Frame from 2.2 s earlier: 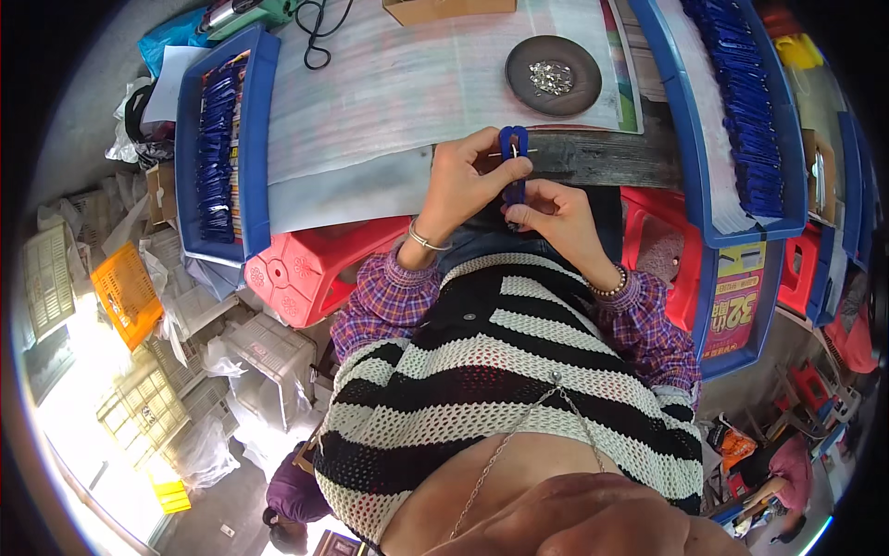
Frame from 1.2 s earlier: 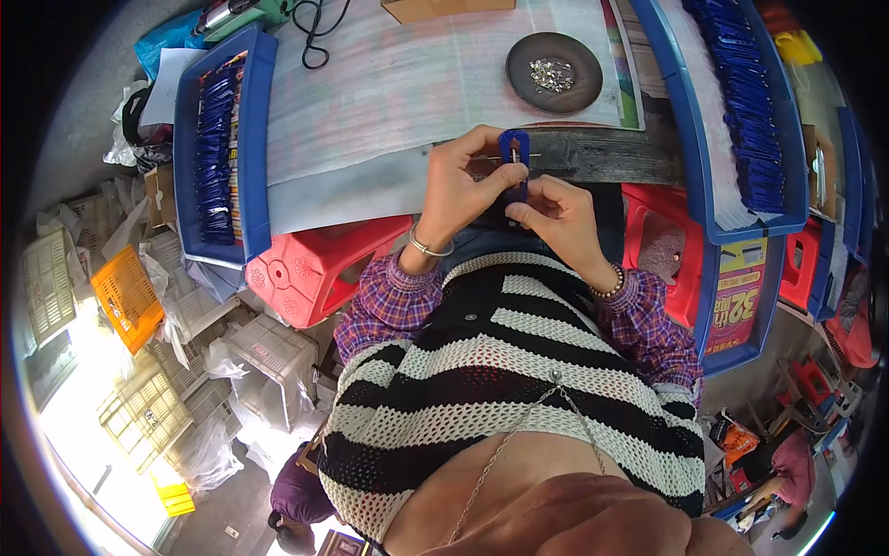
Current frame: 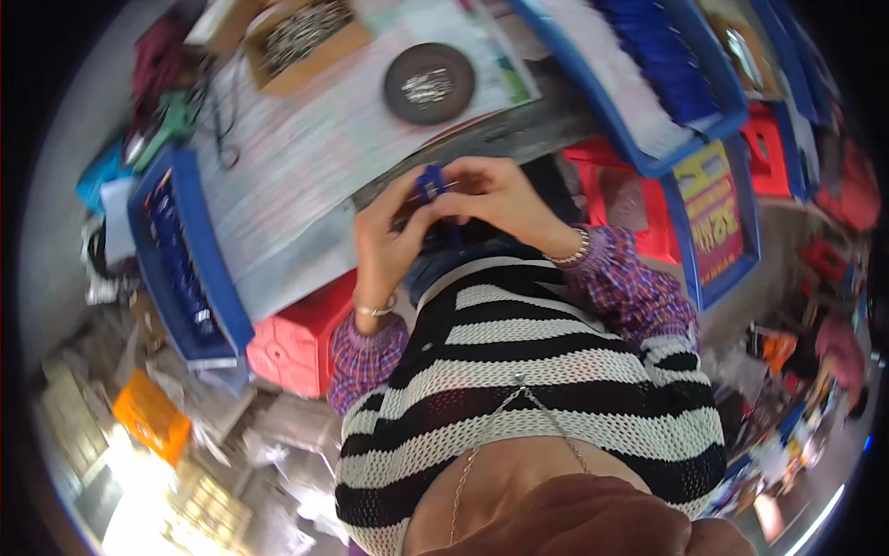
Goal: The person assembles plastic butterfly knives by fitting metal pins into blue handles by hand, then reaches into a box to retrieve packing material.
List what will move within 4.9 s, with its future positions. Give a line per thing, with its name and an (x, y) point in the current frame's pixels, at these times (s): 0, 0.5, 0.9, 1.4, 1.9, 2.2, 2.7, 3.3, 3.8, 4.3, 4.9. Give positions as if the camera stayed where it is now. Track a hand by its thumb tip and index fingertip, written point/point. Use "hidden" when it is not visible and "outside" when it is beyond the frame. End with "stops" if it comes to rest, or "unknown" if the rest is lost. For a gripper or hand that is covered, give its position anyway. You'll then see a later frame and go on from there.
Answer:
blue plastic butterfly knife: (442, 204) (462, 207) (454, 200) (468, 194) (463, 193) (426, 195) (397, 208) (415, 205) (399, 204) (424, 201) (337, 241)
left hand: (436, 209)/(425, 168) (441, 207)/(441, 168) (427, 155)/(393, 99) (471, 203)/(457, 148) (455, 192)/(442, 156) (419, 194)/(402, 165) (385, 209)/(367, 185) (415, 219)/(388, 180) (365, 176)/(313, 133) (416, 202)/(399, 159) (313, 246)/(307, 235)
right hand: (440, 203)/(432, 187) (459, 200)/(454, 187) (466, 215)/(465, 203) (468, 186)/(466, 172) (462, 183)/(457, 157) (447, 217)/(435, 203) (420, 228)/(410, 219) (408, 201)/(401, 182) (421, 218)/(416, 201) (417, 187)/(411, 175) (369, 239)/(359, 229)

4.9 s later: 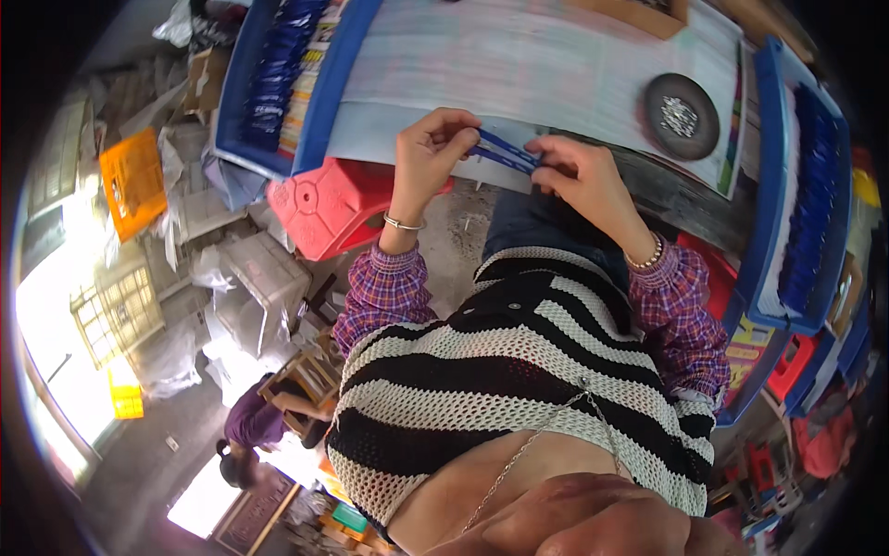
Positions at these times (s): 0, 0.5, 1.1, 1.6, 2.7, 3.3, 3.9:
blue plastic butterfly knife: (503, 150) (469, 142) (442, 141) (495, 141) (482, 139) (468, 141) (475, 143)
left hand: (475, 134)/(478, 121) (430, 143)/(430, 133) (414, 154)/(410, 145) (457, 152)/(456, 145) (444, 150)/(444, 144) (434, 152)/(433, 146) (438, 153)/(437, 146)
right hand: (536, 175)/(529, 158) (512, 159)/(512, 143) (489, 154)/(485, 142) (543, 156)/(540, 143) (527, 150)/(526, 138) (515, 151)/(513, 139) (522, 154)/(520, 144)

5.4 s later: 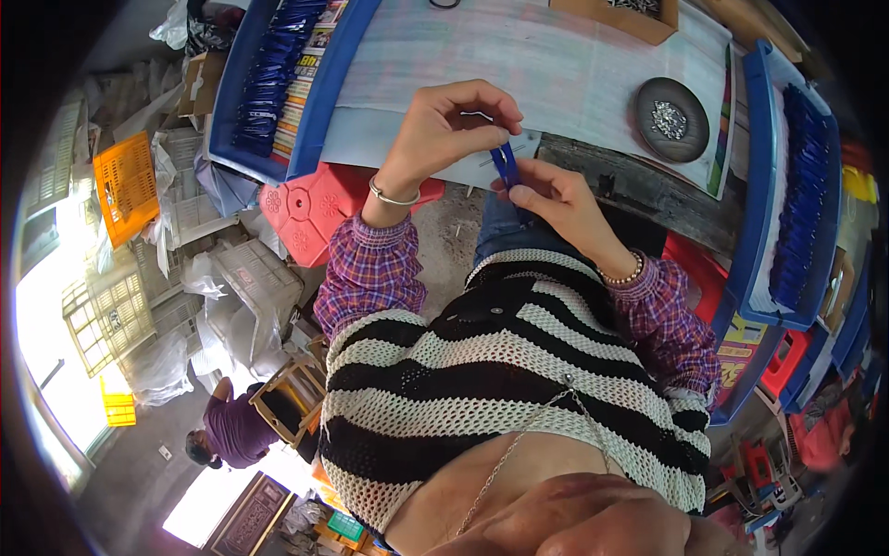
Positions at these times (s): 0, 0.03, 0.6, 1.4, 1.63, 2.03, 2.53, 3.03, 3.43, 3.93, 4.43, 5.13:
blue plastic butterfly knife: (510, 174) (513, 174) (582, 156) (582, 160) (580, 159) (580, 158) (580, 159) (581, 160) (583, 161) (585, 163) (589, 166) (594, 161)
left hand: (500, 133)/(512, 115) (505, 133)/(517, 114) (570, 137)/(573, 111) (582, 154)/(581, 125) (581, 154)/(581, 127) (583, 153)/(582, 127) (583, 154)/(582, 128) (585, 154)/(584, 128) (585, 151)/(585, 124) (591, 157)/(588, 131) (594, 155)/(592, 131) (573, 125)/(573, 104)
right hand: (517, 193)/(505, 165) (517, 192)/(503, 169) (579, 166)/(564, 152) (577, 170)/(564, 156) (576, 171)/(564, 158) (577, 170)/(564, 155) (577, 172)/(564, 156) (577, 170)/(565, 155) (580, 172)/(567, 156) (582, 174)/(569, 159) (586, 176)/(573, 160) (590, 176)/(579, 169)

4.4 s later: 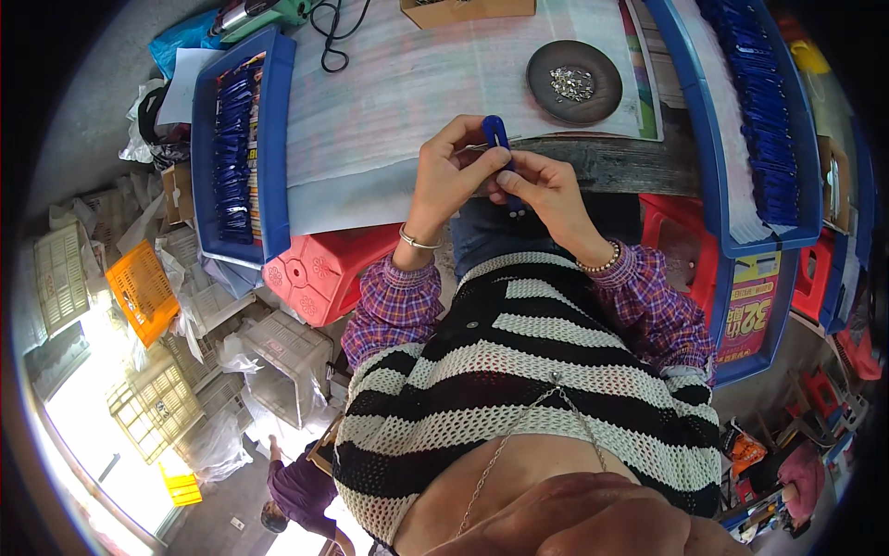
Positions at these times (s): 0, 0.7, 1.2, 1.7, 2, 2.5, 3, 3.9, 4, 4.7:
blue plastic butterfly knife: (504, 164) (510, 156) (628, 148) (626, 164) (627, 168) (622, 176) (624, 187) (619, 184) (623, 167) (653, 173)
left hand: (503, 152)/(496, 129) (475, 131)/(470, 110) (463, 137)/(461, 129) (489, 141)/(485, 139) (506, 134)/(502, 134) (718, 108)/outside unknown
right hand: (502, 175)/(488, 164) (509, 173)/(498, 169) (624, 157)/(612, 143) (624, 172)/(610, 156) (623, 177)/(610, 165) (617, 188)/(605, 173) (618, 197)/(606, 183) (617, 191)/(606, 177) (618, 186)/(605, 174) (650, 179)/(637, 165)

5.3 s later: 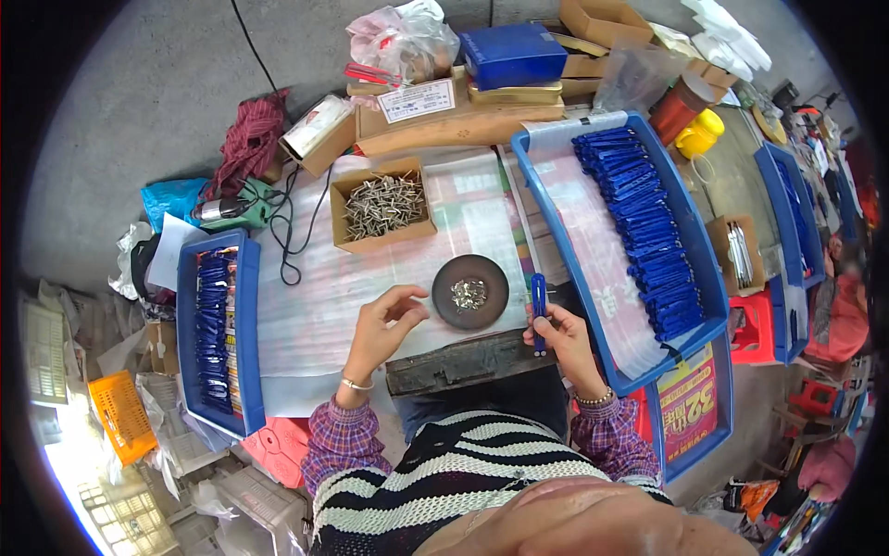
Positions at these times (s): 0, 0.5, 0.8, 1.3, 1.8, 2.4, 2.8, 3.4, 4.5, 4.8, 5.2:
white tissue pack: (315, 126) (315, 126) (315, 126) (315, 126) (315, 126) (315, 126) (315, 126) (333, 114) (339, 112) (331, 116) (331, 115)
left hand: (419, 315)/(422, 292) (488, 266)/(494, 209) (480, 283)/(489, 236) (439, 309)/(446, 269) (408, 321)/(411, 288) (395, 325)/(399, 292) (351, 202)/(345, 172) (328, 140)/(314, 112) (326, 142)/(323, 100) stops
right hand: (536, 321)/(528, 309) (533, 317)/(532, 292) (544, 315)/(540, 294) (550, 307)/(546, 291) (551, 310)/(551, 287) (546, 312)/(546, 292) (547, 316)/(545, 299) (547, 329)/(541, 315) unknown

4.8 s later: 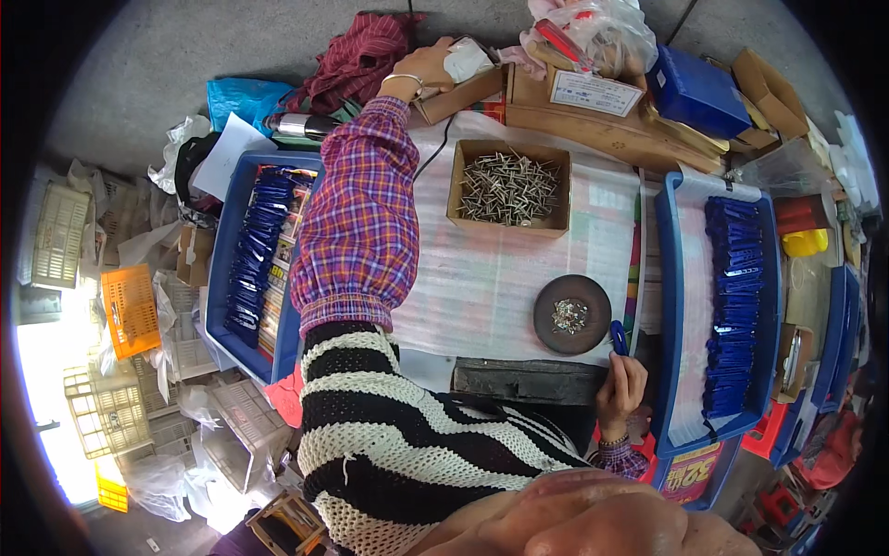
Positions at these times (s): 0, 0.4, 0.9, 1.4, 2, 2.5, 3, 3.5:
white tissue pack: (464, 60) (466, 59) (462, 70) (435, 40) (447, 76) (462, 69) stops
left hand: (445, 89)/(450, 42) (444, 87)/(454, 39) (440, 98)/(451, 43) (437, 75)/(419, 16) (441, 100)/(432, 53) (443, 103)/(459, 79) (444, 129)/(452, 103) (443, 323)/(447, 313)
right hand: (616, 368)/(615, 355) (615, 369)/(614, 356) (615, 369)/(614, 356) (616, 366)/(615, 354) (612, 378)/(611, 357) (604, 380)/(606, 358) (599, 374)/(601, 357) (598, 373)/(597, 360)

